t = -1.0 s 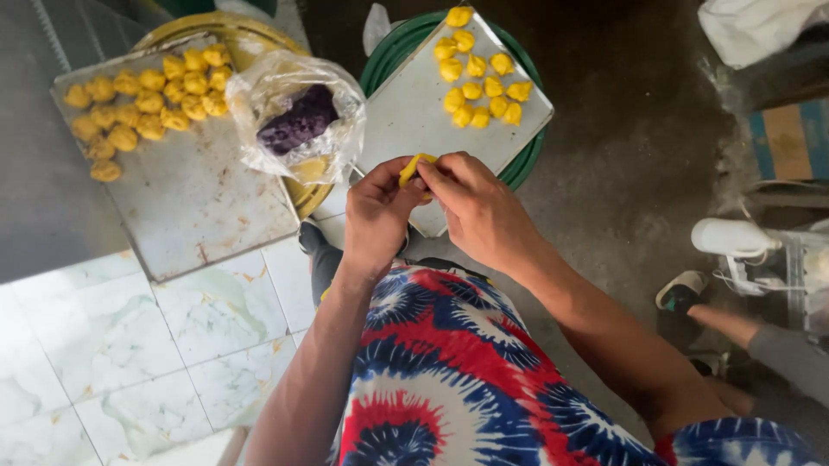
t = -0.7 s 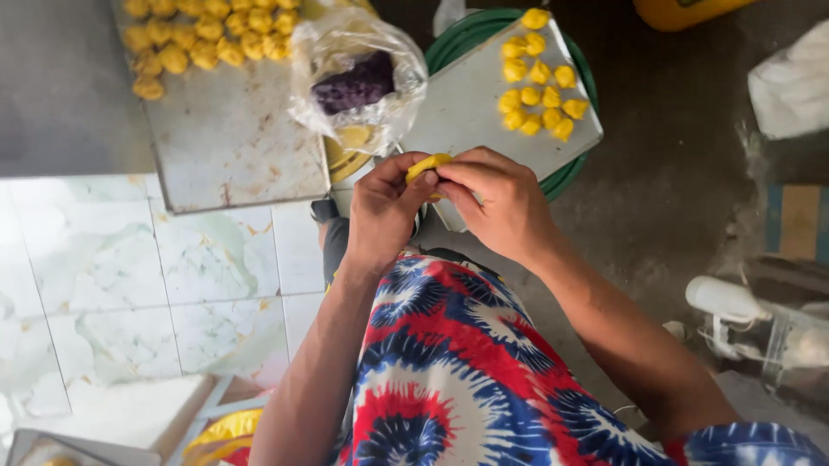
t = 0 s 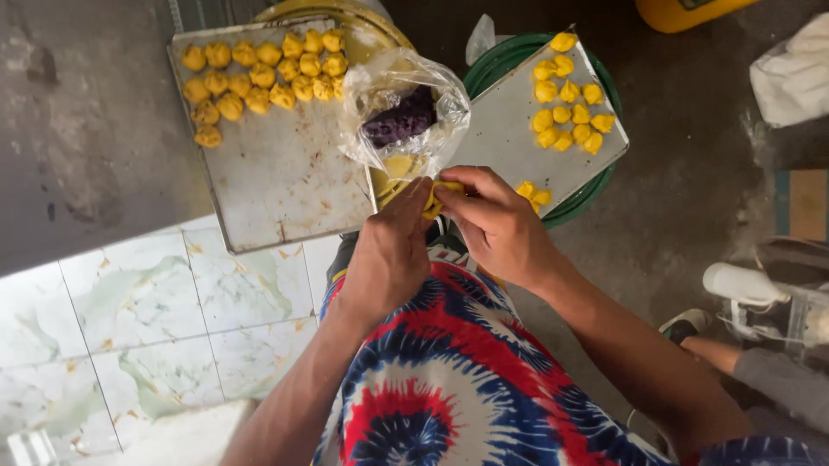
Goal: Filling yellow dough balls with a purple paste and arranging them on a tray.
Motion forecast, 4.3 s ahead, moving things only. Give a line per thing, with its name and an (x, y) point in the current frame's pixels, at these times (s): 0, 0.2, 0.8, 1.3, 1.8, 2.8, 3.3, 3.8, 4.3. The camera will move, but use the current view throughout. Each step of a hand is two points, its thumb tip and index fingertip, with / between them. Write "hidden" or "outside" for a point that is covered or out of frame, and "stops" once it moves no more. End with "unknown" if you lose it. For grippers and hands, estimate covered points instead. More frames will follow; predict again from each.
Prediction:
yellow dough ball: (440, 195) (451, 185) (483, 197) (310, 208) (277, 182) (223, 140) stops
yellow dough ball: hidden hidden hidden (506, 191) (506, 191) (528, 187) (457, 215) (296, 213) (316, 219)
left hand: (421, 223)/(436, 178) (453, 206)/(449, 180) (499, 215)/(492, 182) (281, 204)/(278, 190) (212, 278)/(208, 274) (463, 249)/(451, 228) (455, 228)/(454, 210) (295, 232)/(299, 215) (309, 220)/(310, 210)
right hand: (445, 206)/(430, 186) (456, 215)/(444, 181) (520, 226)/(510, 194) (279, 201)/(265, 194) (213, 113)/(208, 112) (528, 200)/(533, 193) (461, 228)/(455, 192) (394, 135)/(388, 109) (387, 121)/(384, 113)

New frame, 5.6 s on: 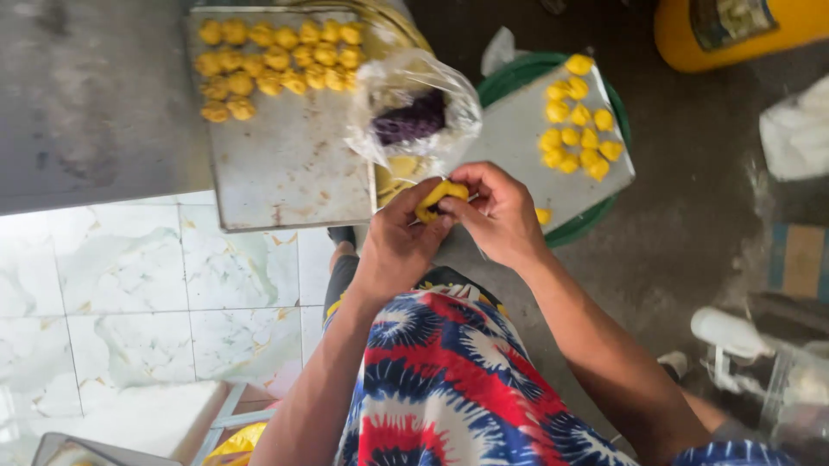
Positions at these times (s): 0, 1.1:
yellow dough ball: (440, 198) (610, 229)
left hand: (443, 217)/(437, 178) (553, 254)/(578, 193)
right hand: (448, 194)/(454, 168) (576, 240)/(580, 221)

